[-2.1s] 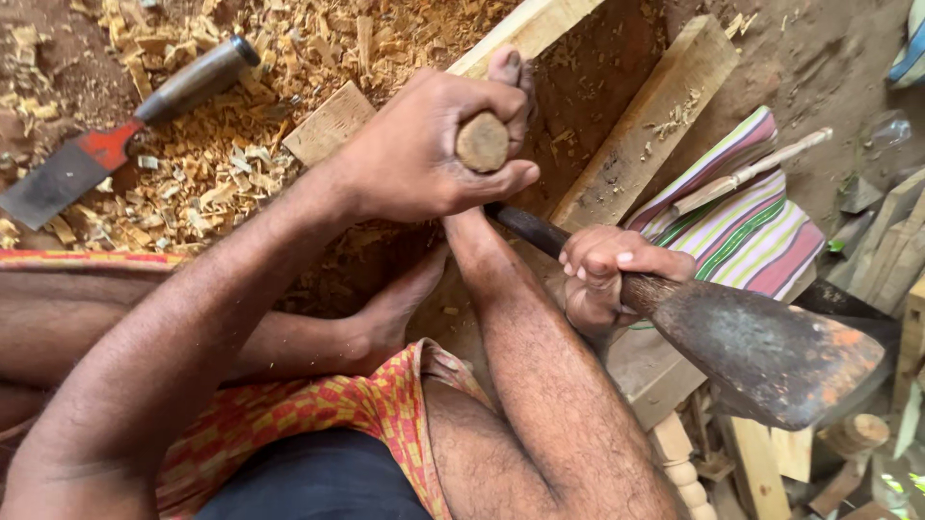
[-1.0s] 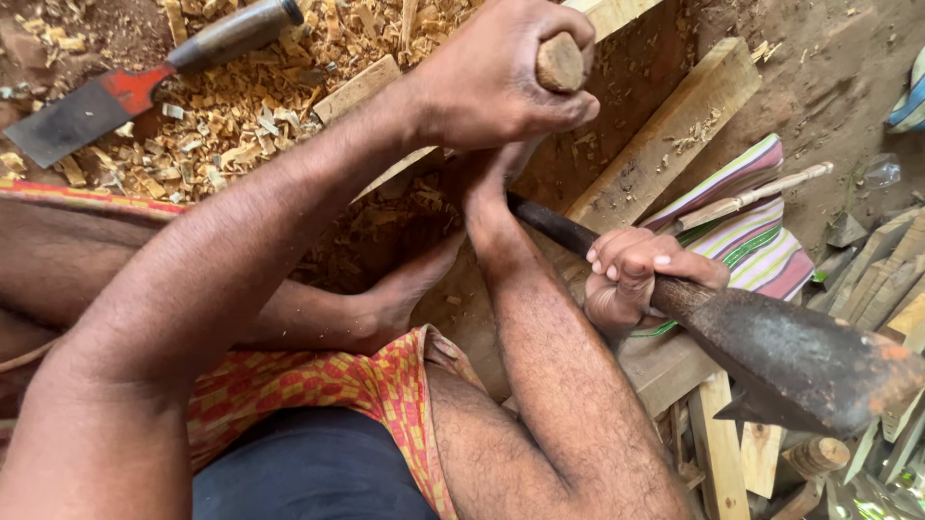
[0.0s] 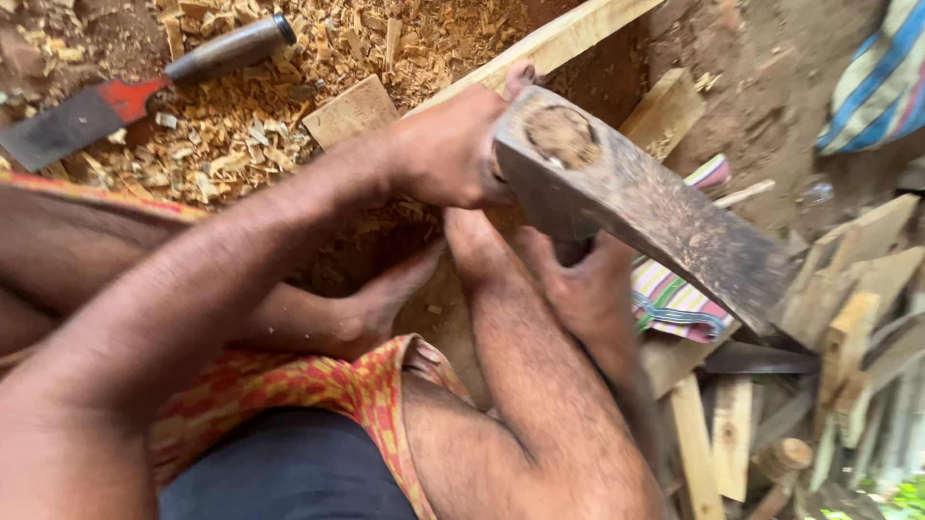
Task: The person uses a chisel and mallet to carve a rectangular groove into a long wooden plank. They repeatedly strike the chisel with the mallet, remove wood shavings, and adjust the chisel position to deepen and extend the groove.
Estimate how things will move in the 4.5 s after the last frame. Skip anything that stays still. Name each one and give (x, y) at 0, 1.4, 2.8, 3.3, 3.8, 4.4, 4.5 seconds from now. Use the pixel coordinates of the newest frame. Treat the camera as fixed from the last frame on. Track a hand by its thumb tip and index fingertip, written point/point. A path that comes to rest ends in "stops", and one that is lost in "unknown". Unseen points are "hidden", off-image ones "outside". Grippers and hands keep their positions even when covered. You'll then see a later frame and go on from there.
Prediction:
chisel with round wooden handle: (496, 166) (365, 230) hidden (519, 84) (516, 126) (531, 126) (531, 106)
iron adze with dark handle (mallet): (578, 209) (621, 279) (607, 233) (650, 267) (660, 295) (666, 307) (667, 304)
left hand: (520, 201)/(532, 165) (462, 212)/(433, 215) (496, 123)/(485, 125) (530, 112)/(511, 117) (560, 173)/(520, 151) (554, 156)/(538, 126) (554, 136)/(538, 110)
right hand: (548, 233)/(566, 212) (517, 69)/(534, 66) (562, 207)/(586, 202) (443, 123)/(460, 115) (504, 126)/(527, 143) (515, 127)/(541, 148) (517, 117)/(544, 135)

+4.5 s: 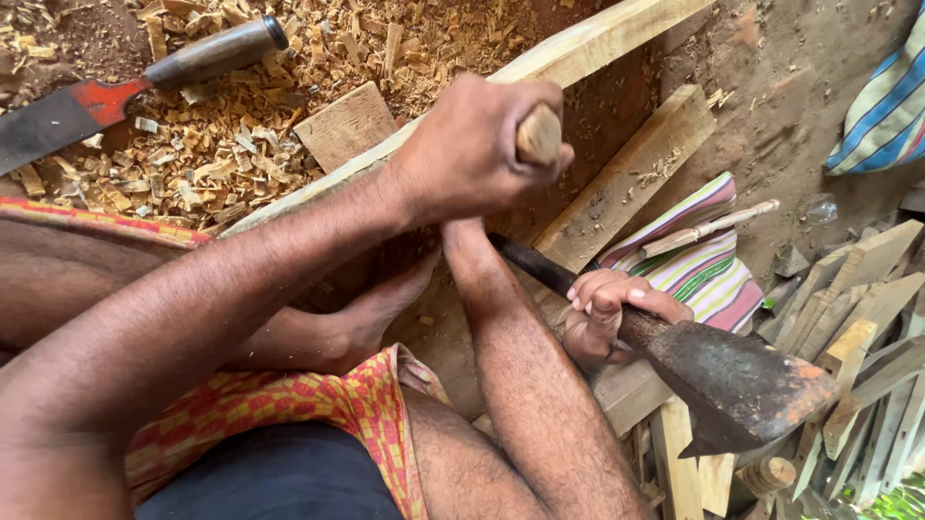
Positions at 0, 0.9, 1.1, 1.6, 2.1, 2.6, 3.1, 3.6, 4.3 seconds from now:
chisel with round wooden handle: (538, 134) (544, 168) (515, 180) (531, 175) (510, 188) (513, 174) (517, 159) (522, 142) (546, 167)
iron adze with dark handle (mallet): (665, 342) (766, 353) (587, 229) (800, 352) (848, 383) (552, 221) (590, 318) (606, 335) (656, 355)
left hand: (560, 168)/(545, 139) (539, 201)/(542, 175) (523, 224)/(533, 189) (519, 201)/(526, 182) (499, 217)/(496, 204) (512, 217)/(527, 188) (477, 237)/(456, 221) (550, 182)/(500, 178) (580, 221)/(541, 173)
right hand: (523, 138)/(550, 159) (752, 295)/(775, 289) (540, 250)/(560, 231) (521, 254)/(536, 234) (747, 354)/(807, 315) (524, 247)/(541, 228) (500, 128)/(483, 104) (507, 155)/(497, 146) (517, 146)/(530, 163)

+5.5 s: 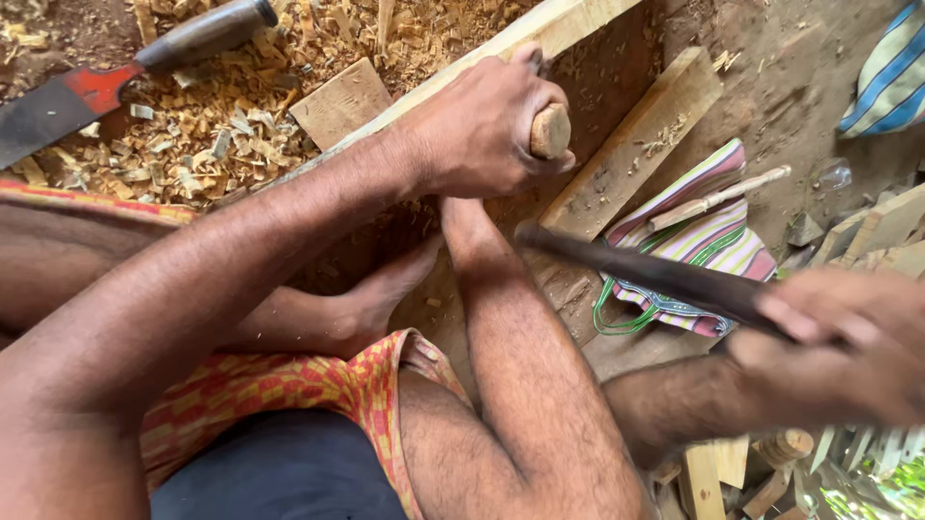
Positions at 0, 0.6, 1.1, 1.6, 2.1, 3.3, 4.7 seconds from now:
chisel with round wooden handle: (549, 131) (512, 143) (503, 121) (492, 93) (509, 130) (501, 151) hidden
iron adze with dark handle (mallet): (773, 312) (768, 316) (591, 307) (613, 307) (662, 313) (584, 179) (635, 274)
left hand: (549, 168)/(536, 134) (515, 186)/(507, 163) (463, 165)/(441, 172) (546, 156)/(502, 136) (539, 173)/(503, 151) (505, 183)/(513, 171) (533, 181)/(449, 190)
right hand: (499, 94)/(516, 101) (509, 197)/(528, 193) (467, 86)/(473, 89) (443, 100)/(448, 101) (604, 281)/(637, 272) (533, 219)/(555, 193) (540, 106)/(495, 73)

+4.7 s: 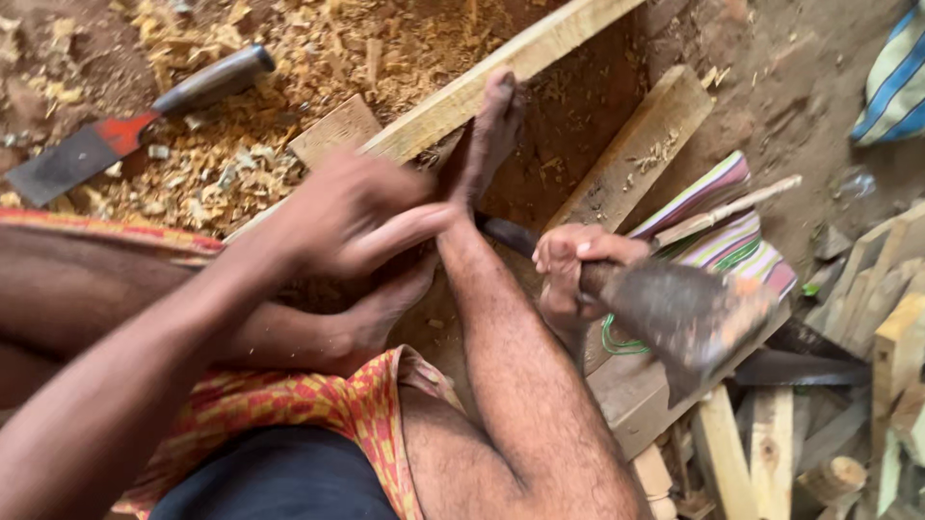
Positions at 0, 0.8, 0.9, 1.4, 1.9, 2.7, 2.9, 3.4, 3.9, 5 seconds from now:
chisel with round wooden handle: hidden (502, 127) (485, 138) (515, 145) (513, 127) (511, 132) (510, 139) (478, 186) (455, 181) (366, 212)
iron adze with dark handle (mallet): (624, 286) (620, 298) (626, 305) (652, 320) (655, 318) (730, 323) (771, 305) (819, 334) (792, 377) (606, 215)
left hand: (496, 192)/(424, 206) (511, 159)/(469, 156) (516, 186)/(473, 163) (546, 177)/(515, 146) (559, 161)/(516, 125) (543, 172)/(516, 141) (526, 173)/(512, 149) (487, 235)/(480, 206) (456, 224)/(465, 203) (405, 214)/(386, 219)
right hand: (521, 130)/(477, 102) (488, 119)/(507, 132) (487, 121)/(514, 144) (511, 144)/(532, 155) (489, 123)/(508, 124) (499, 142)/(531, 163) (500, 119)/(557, 112) (505, 234)/(540, 204) (465, 152)/(500, 133) (560, 203)/(585, 178)

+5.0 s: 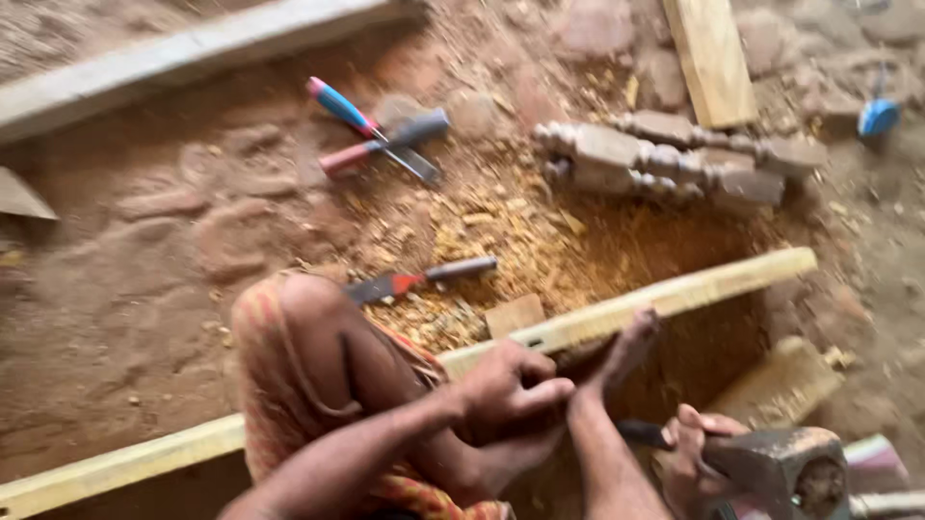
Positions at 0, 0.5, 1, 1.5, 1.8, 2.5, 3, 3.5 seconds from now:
chisel with round wooden handle: (532, 381) (599, 356) (562, 362) (582, 355) (593, 350) (612, 327) (645, 350) (651, 345)
iron adze with dark handle (mallet): (730, 455) (735, 442) (725, 449) (729, 483) (726, 475) (755, 497) outside outside
left hand: (562, 390)/(542, 392) (627, 363)/(616, 360) (600, 363)/(590, 363) (641, 367)/(634, 359) (637, 349)/(628, 353) (650, 339)/(638, 331) (672, 386)/(644, 363) (681, 374)/(650, 351)
right hand: (685, 430)/(710, 415) (693, 412)/(705, 420) (682, 413)/(698, 420) (675, 429)/(703, 441) (677, 424)/(703, 434) (616, 313)/(628, 316) (650, 346)/(671, 378) (643, 347)/(664, 369)

